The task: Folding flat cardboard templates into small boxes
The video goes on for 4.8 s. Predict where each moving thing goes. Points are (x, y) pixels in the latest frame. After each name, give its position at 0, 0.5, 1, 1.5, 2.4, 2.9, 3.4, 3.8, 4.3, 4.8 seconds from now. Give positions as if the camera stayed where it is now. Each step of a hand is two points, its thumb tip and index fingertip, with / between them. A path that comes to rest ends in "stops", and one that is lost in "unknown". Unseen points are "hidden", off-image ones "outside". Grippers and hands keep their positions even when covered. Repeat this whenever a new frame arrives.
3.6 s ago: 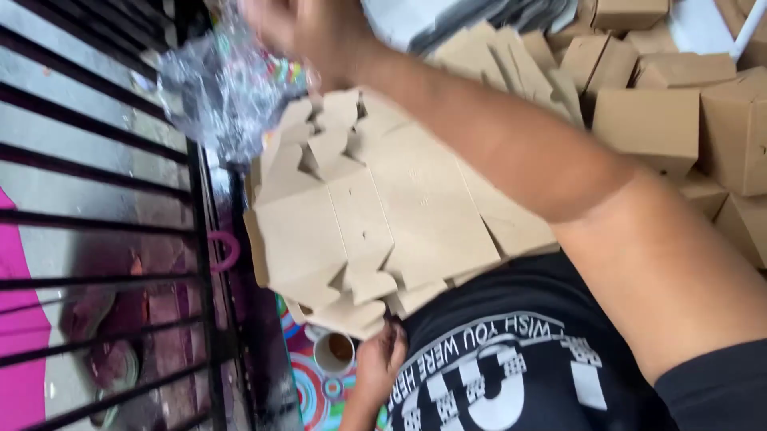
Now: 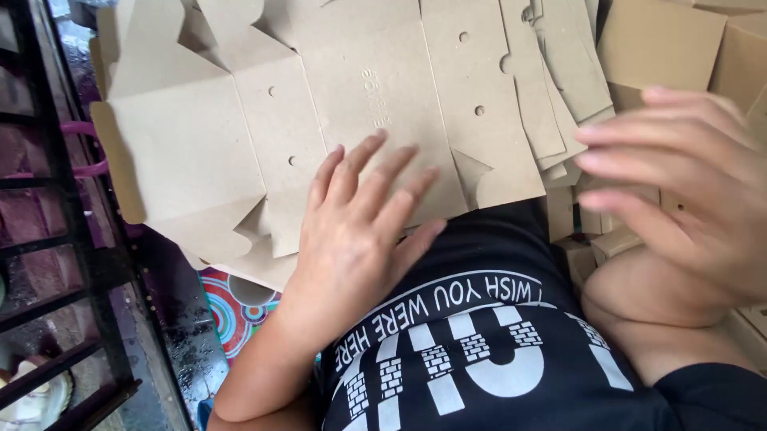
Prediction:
brown cardboard box template: (354, 108) (353, 107) (356, 108) (369, 109) (367, 90) (369, 64) (399, 41) (409, 32) (446, 129) (350, 177)
left hand: (446, 226)/(435, 180) (362, 204)/(361, 187) (367, 158)/(359, 165) (384, 157)/(378, 171) (294, 221)/(219, 185) (336, 138)/(268, 95) (417, 122)/(397, 75) (431, 161)/(385, 154) (320, 174)/(362, 140) (393, 143)/(412, 116)
right hand: (588, 215)/(604, 170) (542, 182)/(517, 152) (483, 123)/(490, 115) (460, 141)/(456, 140) (534, 113)/(562, 89) (519, 97)/(533, 90) (485, 108)/(494, 94) (444, 144)/(455, 125) (610, 83)/(602, 52) (595, 187)/(560, 174)

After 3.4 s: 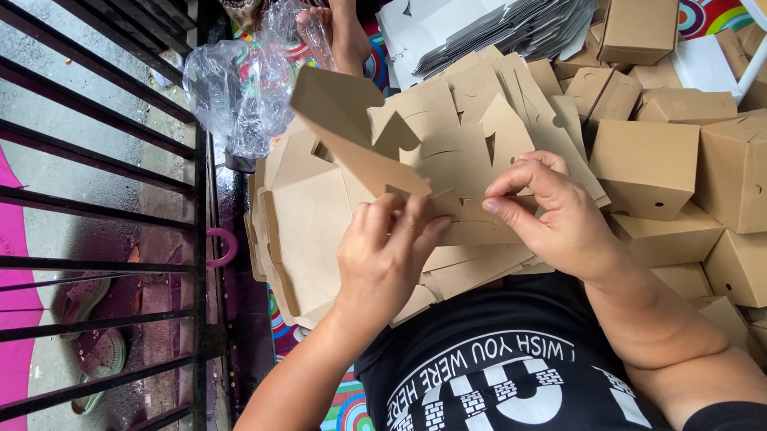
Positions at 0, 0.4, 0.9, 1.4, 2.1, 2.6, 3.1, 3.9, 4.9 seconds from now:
brown cardboard box template: (419, 168) (424, 163) (461, 216) (397, 248) (422, 219) (449, 207) (453, 230) (462, 220) (434, 198)
left hand: (439, 212)/(422, 184) (455, 239)/(421, 236) (377, 253)/(406, 228) (427, 229)/(440, 211) (450, 291)/(432, 277) (423, 256)/(398, 275) (435, 232)/(416, 264) (427, 248)/(400, 238) (352, 282)/(433, 214)
right hand: (489, 202)/(493, 193) (458, 225)/(462, 212) (564, 180)/(548, 163) (548, 240)/(519, 232) (459, 256)/(444, 199) (516, 153)/(500, 116) (463, 240)/(461, 205) (478, 295)/(462, 207) (436, 260)/(500, 214)

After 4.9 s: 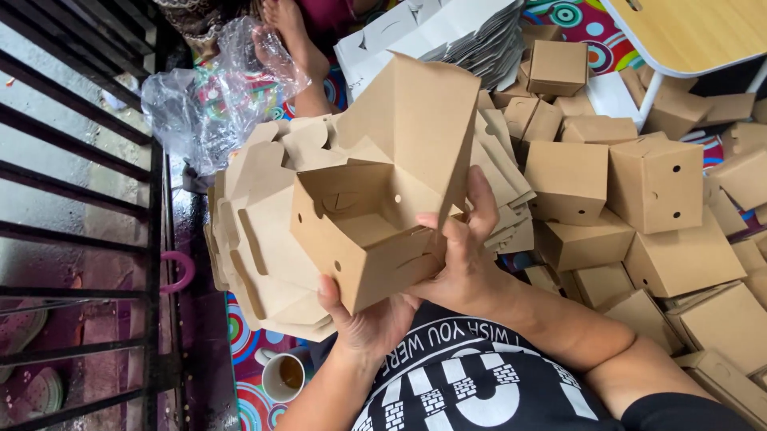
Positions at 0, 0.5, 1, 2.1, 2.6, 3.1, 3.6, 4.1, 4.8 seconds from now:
brown cardboard box template: (383, 204) (384, 206) (381, 202) (398, 258) (411, 262) (410, 261) (407, 263) (397, 270) (401, 232)
left hand: (310, 282)/(383, 218) (309, 265)/(362, 220) (334, 254)/(390, 219) (443, 312)/(355, 253) (444, 323)/(373, 262) (445, 320)/(372, 265) (436, 325)/(367, 268) (422, 337)/(339, 257) (417, 285)/(328, 236)
right hand: (389, 262)/(438, 215) (487, 214)/(510, 144) (412, 244)/(413, 216) (424, 269)/(412, 235) (459, 210)/(434, 225) (457, 216)/(427, 241) (459, 265)/(431, 243) (475, 307)/(440, 235) (409, 290)/(418, 213)

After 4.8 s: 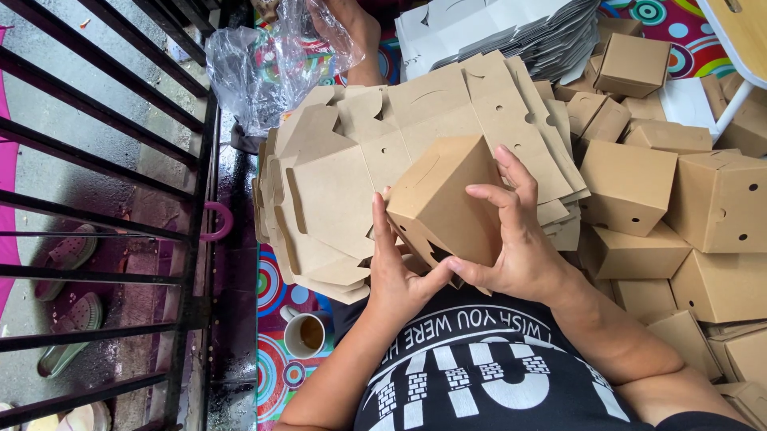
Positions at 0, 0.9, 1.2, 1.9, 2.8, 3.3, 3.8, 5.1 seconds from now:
brown cardboard box template: (449, 206) (443, 212) (466, 215) (467, 205) hidden hidden hidden hidden
brown cardboard box template: (389, 156) (389, 156) (389, 156) (389, 156) (389, 156) (427, 155) (434, 177) (476, 173)
left hand: (456, 263)/(374, 201) (464, 279)/(375, 211) (433, 260)/(393, 201) (447, 264)/(400, 201) (444, 241)/(435, 199) (402, 189)/(405, 202) (423, 206)/(424, 217) (452, 218)/(429, 189)
right hand: (449, 266)/(471, 189) (459, 270)/(465, 194) (503, 224)/(521, 141) (500, 201)/(516, 138) (585, 156)/(600, 118) (559, 179)/(536, 172) (500, 195)/(501, 185) (519, 214)/(528, 194)

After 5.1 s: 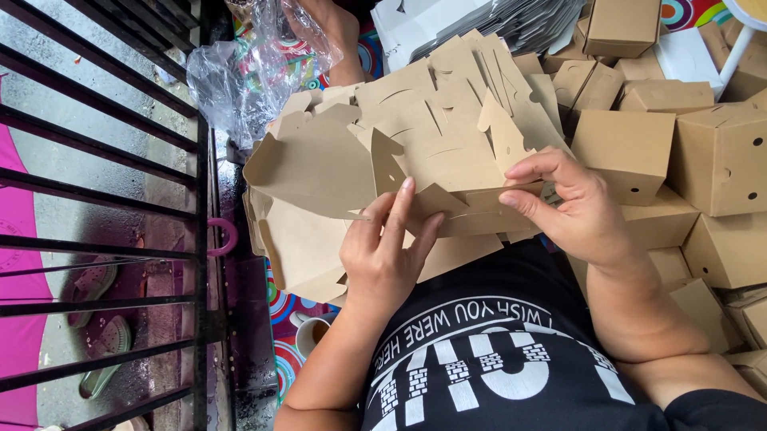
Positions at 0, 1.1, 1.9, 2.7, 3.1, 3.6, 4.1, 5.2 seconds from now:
brown cardboard box template: (413, 174) (439, 204) (461, 292) (481, 292) (474, 297) (465, 269) (460, 249) (450, 242)
left hand: (436, 210)/(405, 184) (388, 257)/(420, 218) (469, 351)/(481, 303) (484, 353)/(502, 344) (459, 363)/(479, 361) (428, 316)/(418, 321) (428, 311)/(407, 314) (417, 258)/(393, 281)
right hand: (507, 197)/(514, 175) (655, 224)/(668, 147) (548, 329)/(493, 273) (529, 361)/(513, 344) (522, 346)/(522, 342) (557, 250)/(544, 248) (508, 256)/(497, 236) (457, 239)/(448, 211)

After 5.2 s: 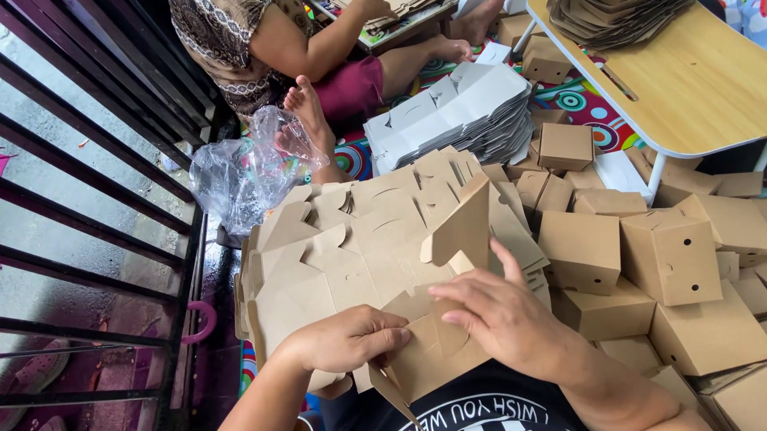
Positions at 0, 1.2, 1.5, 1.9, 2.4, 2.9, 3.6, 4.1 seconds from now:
brown cardboard box template: (443, 317) (442, 308) (436, 304) (431, 295) (432, 300) (433, 254) (394, 269) (410, 290)
left hand: (409, 336)/(386, 359) (418, 311)/(418, 333) (420, 319)/(426, 336) (409, 351)/(381, 303) (414, 318)/(401, 279) (355, 311)/(357, 261) (429, 344)/(309, 291) (458, 347)/(336, 310)
right hand: (445, 318)/(437, 291) (452, 316)/(441, 278) (482, 394)/(423, 310) (465, 364)/(425, 289) (456, 361)/(420, 303) (440, 325)/(475, 282) (480, 335)/(448, 263) (459, 301)/(439, 268)

